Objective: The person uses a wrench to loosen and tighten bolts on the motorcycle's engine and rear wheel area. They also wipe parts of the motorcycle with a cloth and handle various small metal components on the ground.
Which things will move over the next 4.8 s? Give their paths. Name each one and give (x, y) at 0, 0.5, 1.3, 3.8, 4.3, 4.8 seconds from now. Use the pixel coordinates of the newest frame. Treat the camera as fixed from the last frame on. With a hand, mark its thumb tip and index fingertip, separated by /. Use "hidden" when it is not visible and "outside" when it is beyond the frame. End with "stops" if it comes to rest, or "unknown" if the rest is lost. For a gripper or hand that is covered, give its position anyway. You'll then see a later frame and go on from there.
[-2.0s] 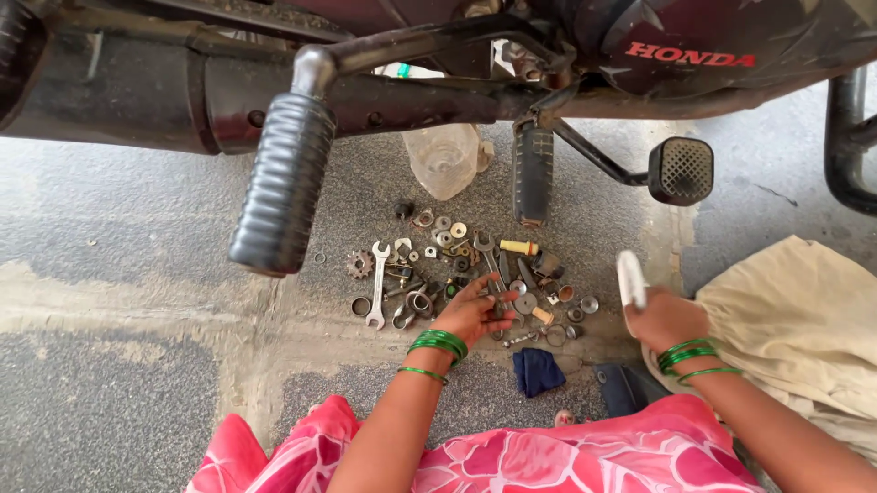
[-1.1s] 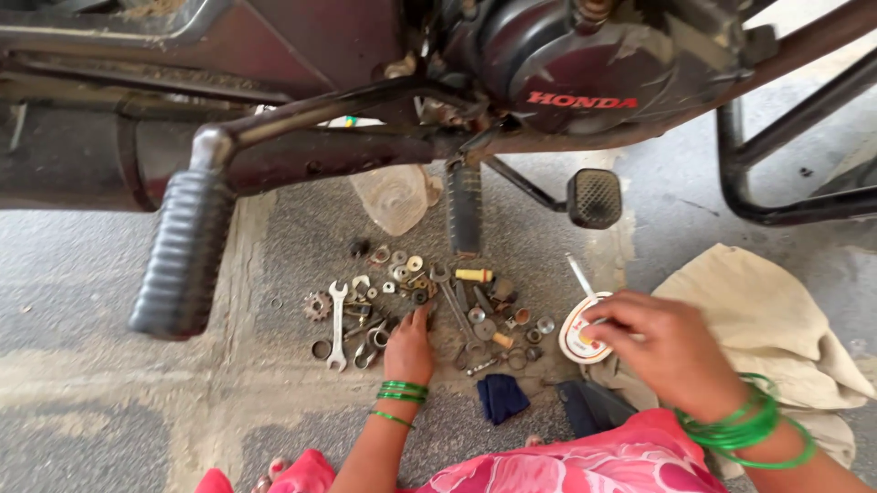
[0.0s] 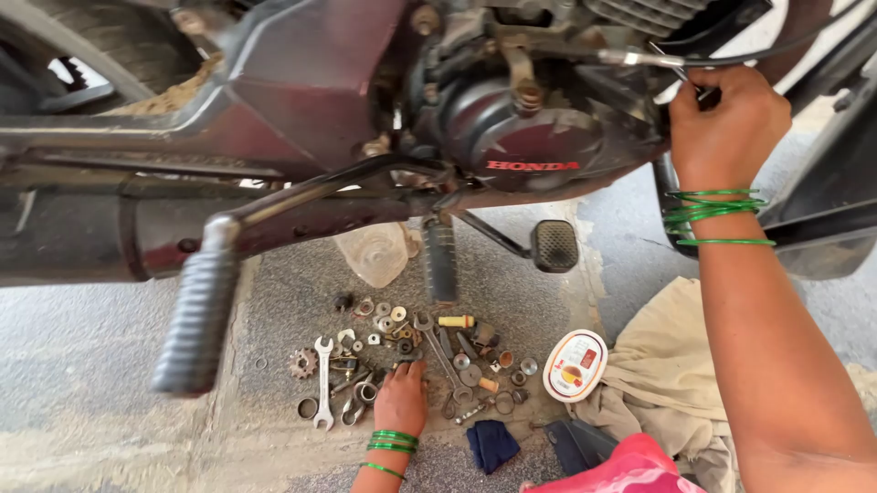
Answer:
thin metal rod tool: (678, 73) hidden hidden (439, 382) (424, 376) (407, 370)
left hand: (423, 385)/(423, 364) (414, 371)/(416, 349) (415, 361)/(418, 343) unknown
right hand: (694, 93)/(695, 81) (695, 90)/(697, 87) (711, 85)/(714, 80) (440, 410)/(441, 397) (340, 409)/(336, 395) (343, 434)/(334, 418)

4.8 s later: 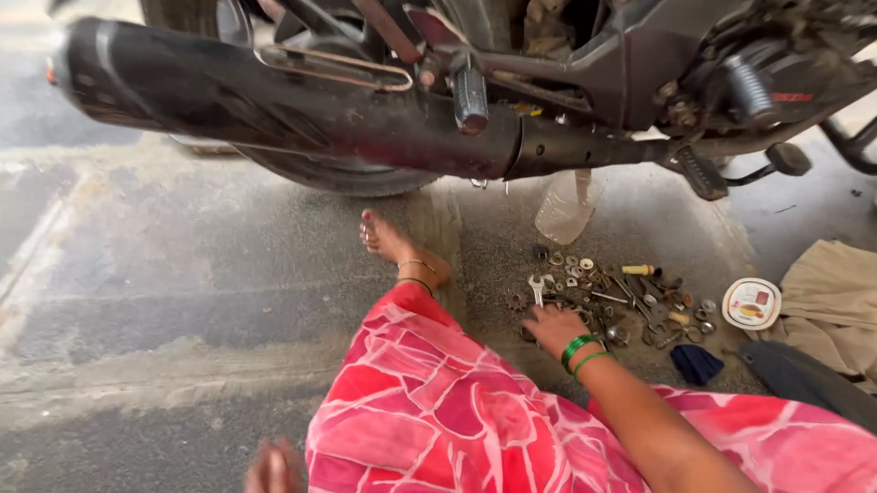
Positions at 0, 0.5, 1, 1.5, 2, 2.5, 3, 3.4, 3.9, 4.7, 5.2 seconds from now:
shiny silver open-ended wrench: (539, 300) (528, 315) (582, 213) (551, 149) (607, 169) (518, 174) (546, 177) (523, 188) (484, 191) (488, 164) (483, 159)
left hand: (287, 471)/(278, 452) (444, 283)/(437, 261) (450, 261)/(444, 247) (426, 306)/(423, 291) (430, 269)/(428, 258) (470, 178)/(474, 171) (521, 126)/(527, 125) (490, 147)/(485, 136) (417, 253)/(421, 241) (390, 291)/(386, 275) (389, 289)/(386, 276)
right hand: (544, 332)/(528, 324) (538, 313)/(532, 310) (593, 224)/(596, 212) (556, 158)/(559, 143) (602, 152)/(604, 164) (518, 181)/(521, 169) (544, 189)/(556, 168) (528, 198)/(528, 186) (487, 195)/(489, 184) (490, 170)/(488, 158) (485, 165)/(483, 154)

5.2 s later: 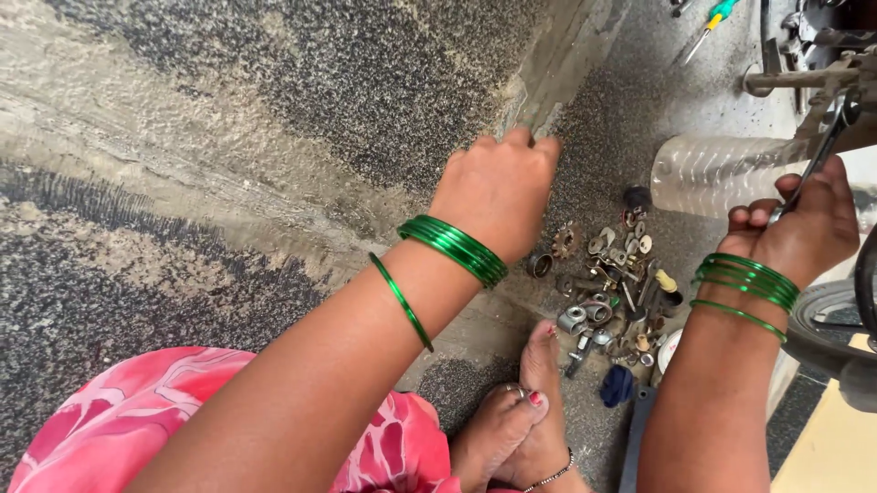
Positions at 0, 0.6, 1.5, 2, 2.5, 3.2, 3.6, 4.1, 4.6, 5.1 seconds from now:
shiny silver open-ended wrench: (817, 159) (823, 132) (808, 140) (805, 133) (614, 143) (532, 178) (528, 179) (533, 177) (529, 177) (538, 182)
left hand: (519, 190)/(536, 159) (516, 191)/(549, 135) (518, 182)/(538, 124) (510, 180)/(533, 119) (579, 173)/(556, 127) (545, 172)/(540, 159) (542, 173)/(536, 160) (546, 171)/(540, 156) (541, 168)/(536, 154) (543, 162)/(539, 142)
right hand: (819, 181)/(835, 158) (845, 148)/(834, 140) (802, 147)/(788, 136) (819, 135)/(801, 122) (604, 163)/(603, 156) (852, 149)/(842, 148) (833, 155)/(828, 152) (850, 89)/(839, 72) (856, 84)/(845, 77) (707, 97)/(725, 56)

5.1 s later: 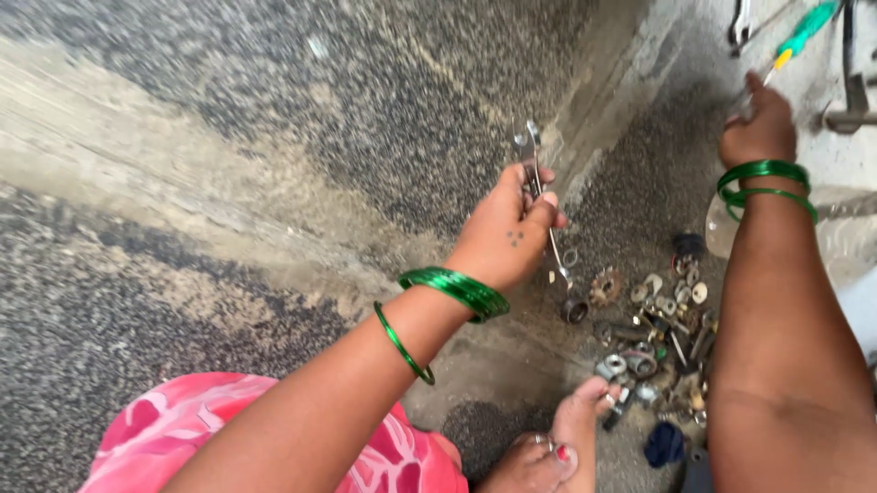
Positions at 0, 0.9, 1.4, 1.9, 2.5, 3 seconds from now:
shiny silver open-ended wrench: (547, 216) (559, 209) (562, 190) (564, 175) (567, 180) (582, 203)
green and yellow screwdriver: (785, 56) (737, 168) (700, 167) (713, 151) (725, 78) (644, 233)
left hand: (551, 197)/(548, 175) (560, 221)/(555, 186) (532, 221)/(542, 197) (536, 225)/(543, 186) (539, 225)/(543, 199) (556, 232)/(558, 215)
right hand: (736, 118)/(755, 75) (769, 187)/(773, 157) (707, 188)/(718, 173) (695, 181)/(713, 163) (700, 121)/(713, 76) (631, 258)/(652, 232)

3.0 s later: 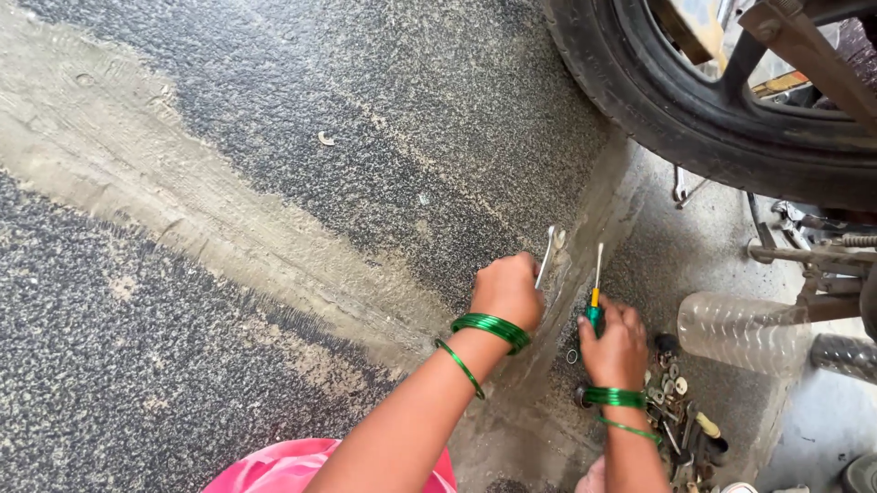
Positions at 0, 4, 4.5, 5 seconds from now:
shiny silver open-ended wrench: (544, 268) (754, 140) (647, 255) (728, 179)
right hand: (587, 318)/(601, 297) (839, 147)/(791, 125) (692, 235)/(675, 237) (775, 167)/(765, 145)

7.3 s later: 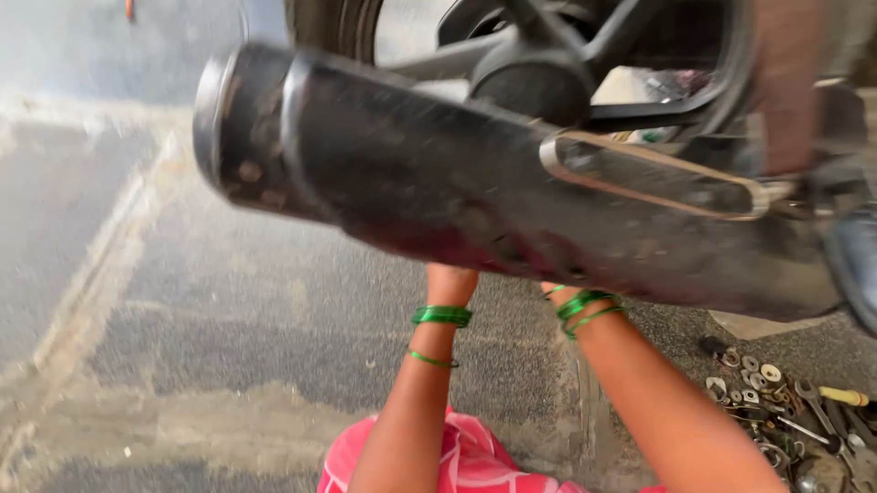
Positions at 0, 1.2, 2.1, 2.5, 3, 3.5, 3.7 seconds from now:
shiny silver open-ended wrench: hidden (538, 191) (528, 178) (510, 182) (497, 182) (507, 177) (511, 177)
left hand: (473, 243)/(469, 234) (470, 220)/(474, 211) (466, 214)/(462, 203) (445, 212)/(441, 199) (442, 209)/(438, 200) (451, 207)/(448, 197) (457, 207)/(452, 196)
right hand: (566, 215)/(552, 206) (622, 179)/(615, 188) (615, 170)/(607, 172) (599, 169)/(592, 188) (568, 166)/(569, 184) (580, 160)/(580, 180) (579, 158)/(577, 172)

